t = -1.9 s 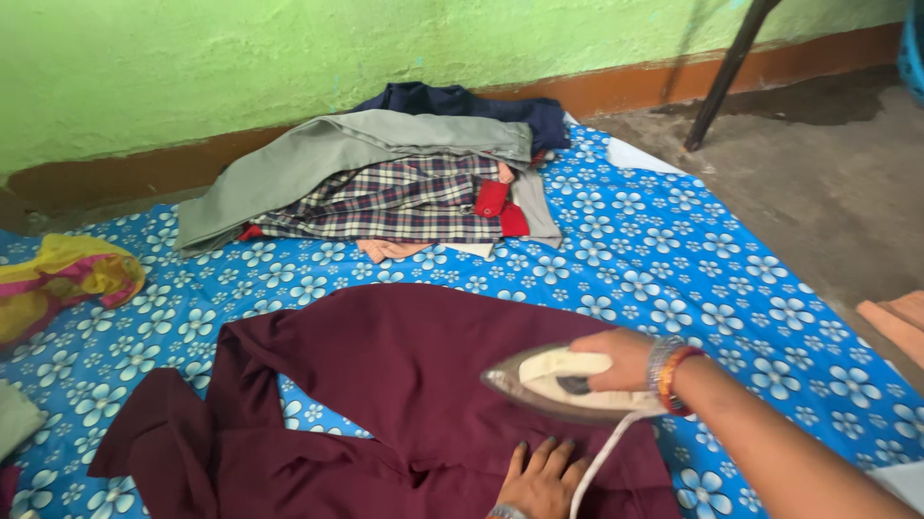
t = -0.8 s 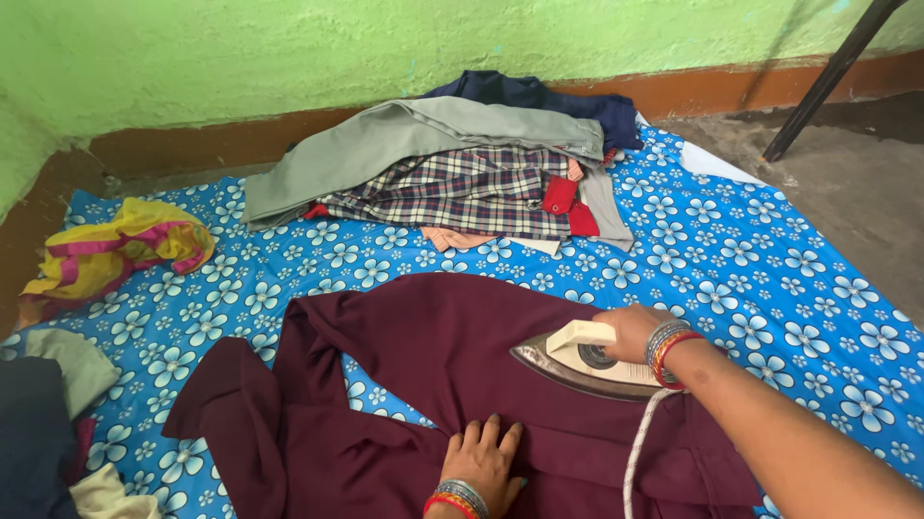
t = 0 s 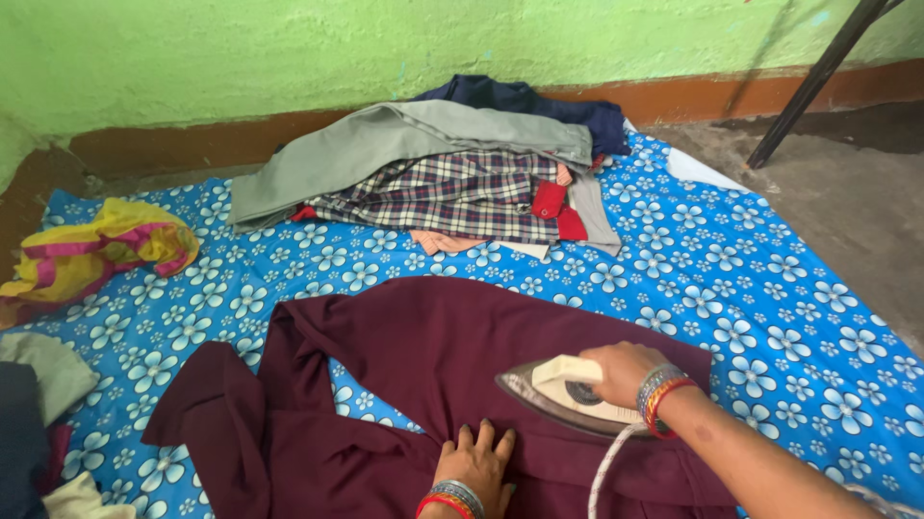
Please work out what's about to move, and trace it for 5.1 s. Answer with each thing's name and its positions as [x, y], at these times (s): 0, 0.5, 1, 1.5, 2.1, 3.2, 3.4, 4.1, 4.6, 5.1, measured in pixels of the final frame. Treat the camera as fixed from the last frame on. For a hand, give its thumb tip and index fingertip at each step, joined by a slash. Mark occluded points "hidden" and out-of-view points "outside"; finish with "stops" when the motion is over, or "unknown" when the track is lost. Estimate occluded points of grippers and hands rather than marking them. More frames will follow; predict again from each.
cream electric iron: [580, 394] [596, 332] [586, 370] [594, 346] [715, 399] [821, 437] stops
maroon trousers: [448, 407] [448, 407] [448, 407] [448, 407] [448, 407] [448, 407] [458, 416] [513, 385] [512, 388] [520, 391]
left hand: [511, 491]/[509, 427] [512, 495]/[509, 429] [513, 491]/[510, 429] [513, 499]/[503, 430] [515, 501]/[507, 433] [502, 474]/[500, 421] [503, 468]/[496, 418] outside/[462, 462] outside/[456, 489] [431, 457]/[423, 410]
right hand: [597, 385]/[585, 373] [602, 322]/[595, 309] [595, 354]/[588, 345] [597, 335]/[596, 317] [718, 374]/[739, 351] [629, 486]/[621, 422] [613, 473]/[601, 436] [614, 409]/[606, 383] [700, 464]/[679, 446] [574, 396]/[564, 365]

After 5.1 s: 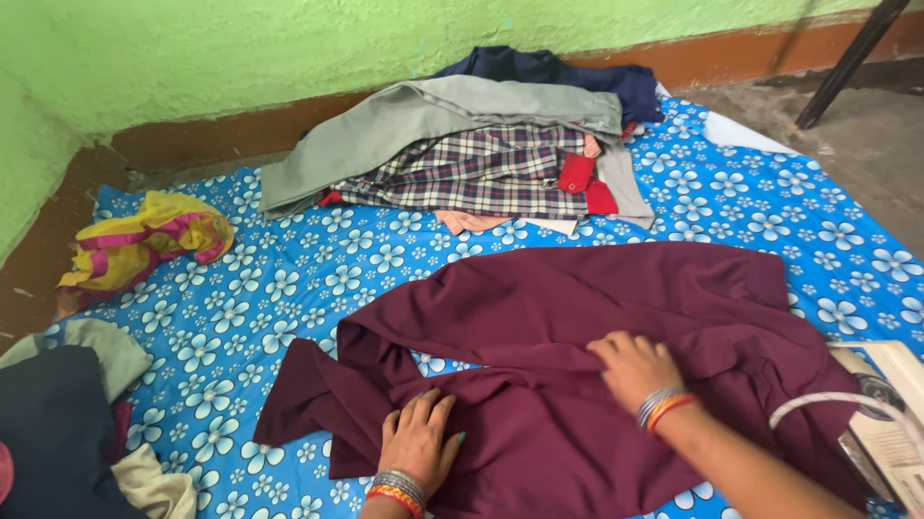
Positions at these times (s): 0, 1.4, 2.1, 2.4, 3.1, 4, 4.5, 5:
maroon trousers: [549, 372] [570, 363] [570, 363] [574, 366] [567, 348] [576, 339] [547, 373] [541, 372]
left hand: [460, 436]/[451, 391] [395, 442]/[389, 475] [364, 357]/[361, 367] [365, 469]/[372, 472] [289, 343]/[254, 344] [299, 365]/[306, 356] [248, 481]/[212, 496] [310, 409]/[286, 393]
right hand: [605, 377]/[594, 346] [661, 456]/[640, 421] [652, 462]/[646, 418] [655, 454]/[645, 420] [656, 449]/[649, 417] [736, 357]/[712, 324] [711, 455]/[669, 413] [615, 348]/[609, 333]

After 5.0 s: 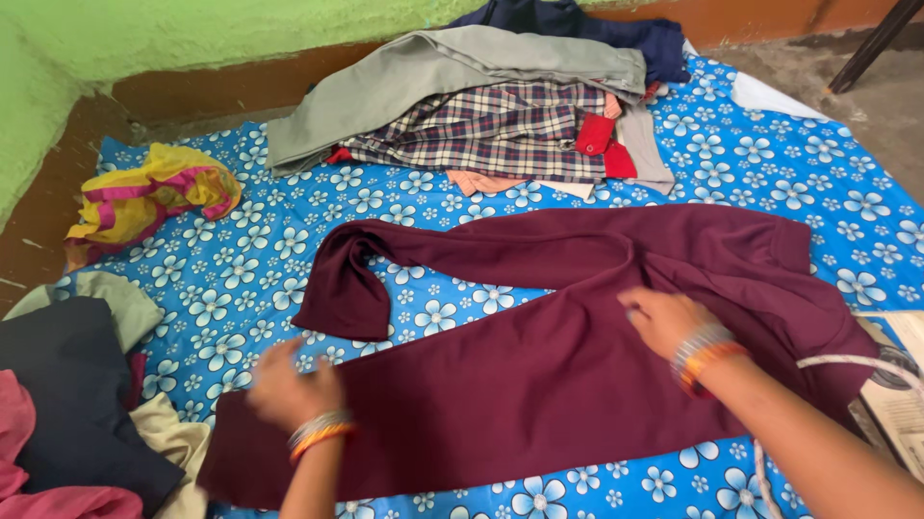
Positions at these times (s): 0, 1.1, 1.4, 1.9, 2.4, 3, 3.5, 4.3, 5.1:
left hand: [322, 363]/[298, 346] [396, 396]/[366, 358] [559, 477]/[556, 421] [527, 463]/[530, 431] [475, 401]/[451, 358] [554, 450]/[546, 398] [549, 451]/[533, 394] [486, 427]/[470, 379] [571, 450]/[561, 395]
right hand: [634, 313]/[628, 298] [654, 390]/[680, 347] [578, 460]/[572, 405] [597, 430]/[593, 421] [565, 379]/[553, 345] [724, 353]/[739, 313] [620, 388]/[602, 361] [763, 443]/[760, 428] [779, 438]/[804, 433]

